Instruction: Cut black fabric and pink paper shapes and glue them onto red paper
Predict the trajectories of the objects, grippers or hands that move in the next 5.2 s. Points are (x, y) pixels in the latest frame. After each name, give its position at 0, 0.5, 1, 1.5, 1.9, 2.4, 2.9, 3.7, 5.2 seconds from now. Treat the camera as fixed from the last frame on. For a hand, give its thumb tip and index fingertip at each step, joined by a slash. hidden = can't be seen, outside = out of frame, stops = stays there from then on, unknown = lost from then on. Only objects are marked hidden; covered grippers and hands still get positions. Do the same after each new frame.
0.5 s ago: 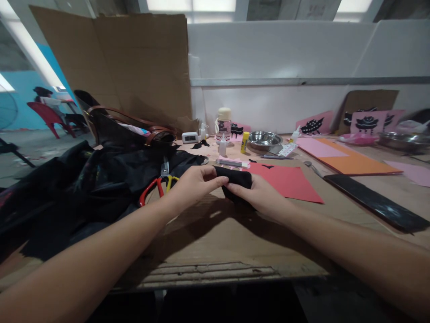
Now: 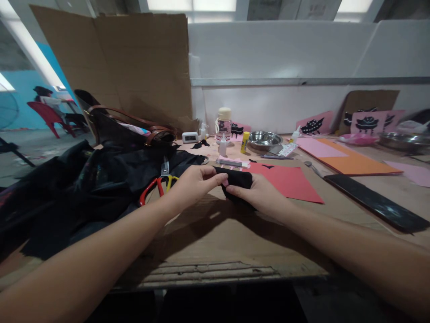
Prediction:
left hand: (229, 175)/(224, 187) (231, 179)/(221, 186) (231, 178)/(224, 185) (228, 169)/(228, 184) (233, 183)/(226, 184) (229, 171)/(227, 185) (221, 162)/(228, 181) (233, 183)/(227, 184) (232, 177)/(224, 185)

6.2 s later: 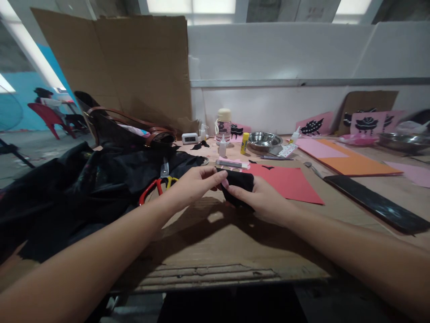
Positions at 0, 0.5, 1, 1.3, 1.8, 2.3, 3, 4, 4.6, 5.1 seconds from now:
black fabric piece: (239, 183) (239, 183) (239, 184) (238, 183) (250, 186) (249, 185) (245, 186) (241, 190) (245, 190) (242, 196)
small pink paper template: (225, 183) (225, 183) (225, 184) (228, 183) (234, 183) (233, 187) (232, 189) (228, 190) (231, 194) (229, 191)
left hand: (232, 173)/(225, 186) (231, 174)/(225, 186) (228, 173)/(225, 186) (232, 178)/(227, 184) (235, 187)/(234, 191) (238, 189)/(240, 197) (237, 188)/(236, 189) (233, 180)/(228, 197) (237, 182)/(233, 199) (234, 179)/(229, 196)
right hand: (223, 185)/(225, 194) (223, 185)/(224, 194) (223, 185)/(225, 195) (224, 186)/(226, 195) (233, 184)/(229, 191) (233, 188)/(231, 197) (228, 187)/(229, 196) (223, 199)/(228, 198) (231, 188)/(230, 199) (233, 181)/(227, 194)

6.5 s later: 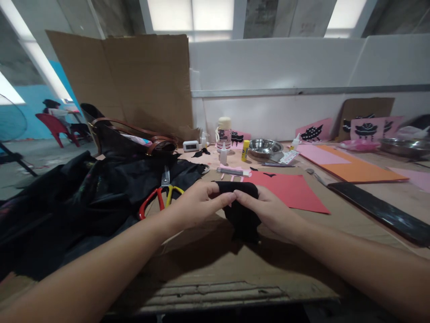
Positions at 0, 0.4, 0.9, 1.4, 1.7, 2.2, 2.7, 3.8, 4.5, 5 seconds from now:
left hand: (235, 196)/(230, 207) (232, 187)/(228, 207) (231, 184)/(223, 204) (233, 190)/(228, 204) (230, 182)/(228, 202) (231, 188)/(226, 204) (234, 194)/(226, 206) (230, 186)/(225, 204) (231, 188)/(225, 205) (234, 193)/(229, 205)
right hand: (232, 192)/(226, 198) (230, 194)/(225, 202) (224, 204)/(221, 202) (227, 198)/(220, 193) stops

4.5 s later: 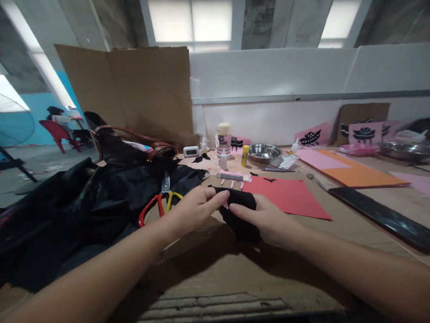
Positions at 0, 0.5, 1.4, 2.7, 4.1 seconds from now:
black fabric piece: (241, 207) (241, 206) (240, 205) (240, 211) (173, 117)
small pink paper template: (226, 204) hidden hidden (223, 198) (163, 111)
left hand: (231, 194)/(224, 212) (234, 200)/(229, 211) (235, 200)/(235, 203) (236, 208)/(230, 208) (170, 102)/(173, 119)
right hand: (226, 205)/(225, 212) (226, 205)/(224, 212) (229, 199)/(224, 204) (231, 196)/(222, 200) (197, 201)/(191, 196)

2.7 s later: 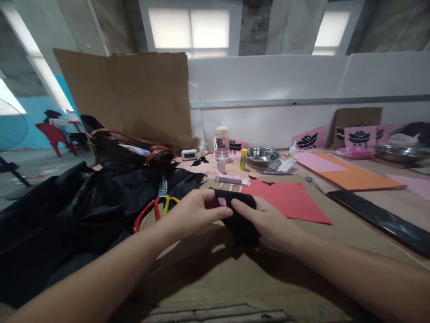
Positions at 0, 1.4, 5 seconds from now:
black fabric piece: (239, 216) (170, 120) (215, 141)
small pink paper template: (222, 203) (161, 115) (218, 143)
left hand: (235, 213)/(229, 214) (167, 106)/(170, 123) (216, 138)/(213, 142)
right hand: (230, 201)/(221, 205) (195, 206)/(188, 201) unknown

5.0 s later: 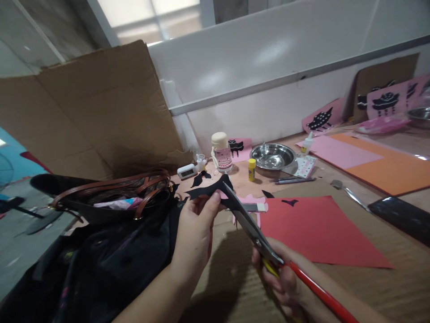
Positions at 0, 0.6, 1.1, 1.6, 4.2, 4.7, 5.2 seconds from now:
black fabric piece: (218, 191) (219, 190) (221, 188) (216, 189) (228, 198) stops
small pink paper template: (222, 195) (221, 193) (220, 193) (219, 193) (230, 206) stops
scissors with red and yellow handles: hidden (267, 247) (267, 248) hidden (267, 252) stops
left hand: (220, 191)/(215, 190) (219, 189)/(215, 187) (218, 190)/(215, 187) (216, 188)/(213, 190) (233, 204)/(228, 202) stops

